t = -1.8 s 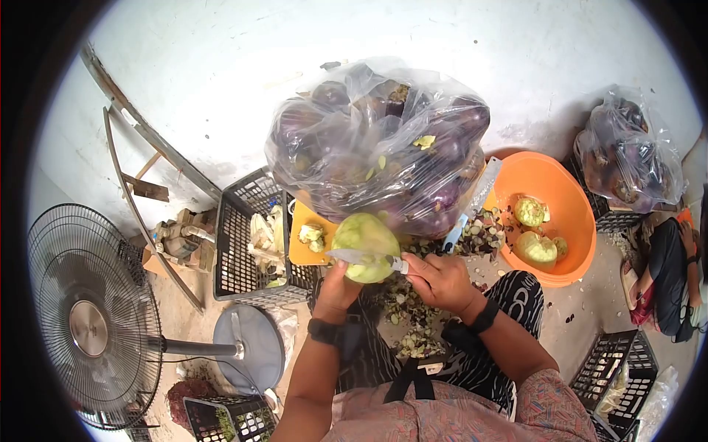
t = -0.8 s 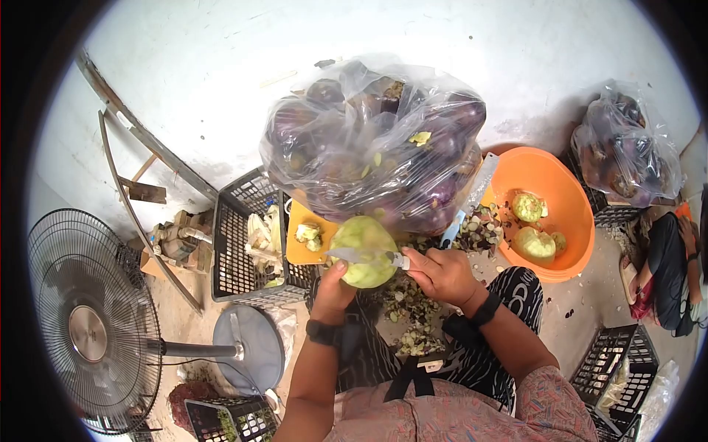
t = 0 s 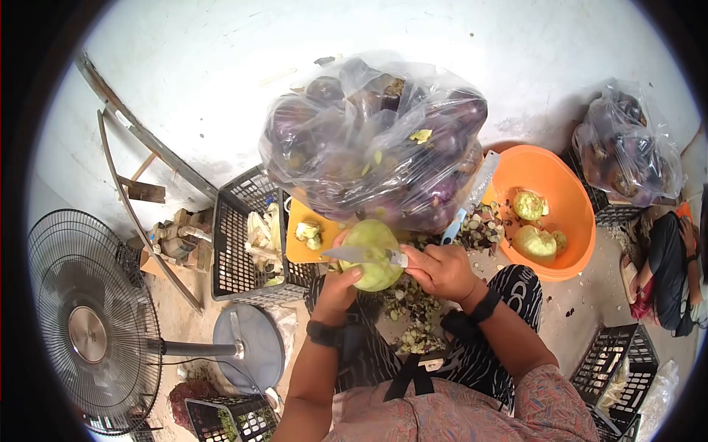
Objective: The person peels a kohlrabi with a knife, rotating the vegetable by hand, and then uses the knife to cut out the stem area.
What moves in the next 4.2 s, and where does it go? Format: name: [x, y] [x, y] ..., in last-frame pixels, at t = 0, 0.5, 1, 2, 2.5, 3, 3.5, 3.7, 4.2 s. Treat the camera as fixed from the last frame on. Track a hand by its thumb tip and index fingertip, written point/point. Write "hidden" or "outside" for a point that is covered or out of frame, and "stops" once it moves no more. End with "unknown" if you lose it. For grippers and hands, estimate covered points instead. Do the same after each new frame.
large peeled green kohlrabi: [370, 255] [362, 252] [364, 249] [359, 249] [358, 249] [341, 245] [346, 243] [345, 246] [339, 249]
small paring knife: [374, 256] [386, 249] [369, 266] [374, 255] [369, 250] [399, 224] [378, 245] [374, 258] [375, 264]
left hand: [359, 269]/[356, 231] [351, 275]/[342, 230] [364, 275]/[344, 226] [359, 276]/[333, 228] [365, 278]/[332, 230] [289, 252]/[326, 225] [291, 251]/[338, 228] [292, 252]/[336, 227] [293, 247]/[331, 222]
right hand: [407, 272]/[404, 248] [414, 264]/[415, 242] [409, 277]/[401, 256] [407, 270]/[402, 248] [399, 272]/[398, 250] [426, 242]/[425, 221] [412, 263]/[406, 242] [412, 271]/[403, 250] [409, 279]/[403, 258]

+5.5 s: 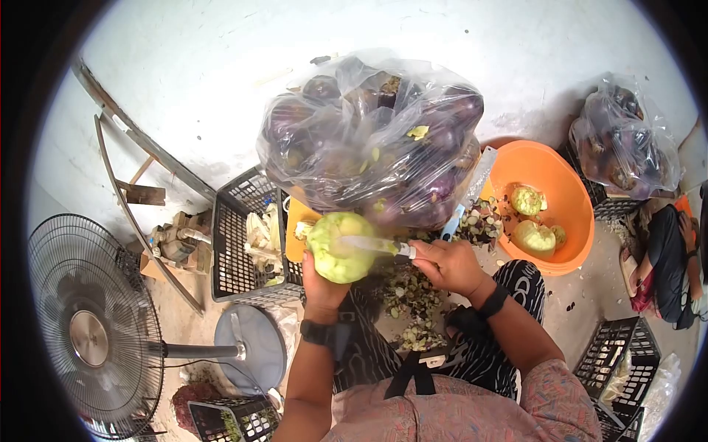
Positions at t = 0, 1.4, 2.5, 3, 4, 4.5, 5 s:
large peeled green kohlrabi: [341, 248] [349, 256] [359, 255] [337, 242] [336, 250] [335, 252] [341, 260]
small paring knife: [383, 245] [397, 223] [389, 227] [366, 263] [378, 251] [377, 260] [383, 248]
left hand: [305, 247]/[337, 227] [303, 240]/[353, 227] [319, 242]/[349, 226] [294, 246]/[325, 220] [295, 249]/[321, 225] [291, 252]/[317, 227] [300, 248]/[331, 230]
right hand: [415, 265]/[412, 245] [422, 248]/[421, 229] [416, 253]/[413, 232] [397, 281]/[394, 261] [411, 269]/[408, 251] [411, 274]/[406, 257] [417, 264]/[414, 244]

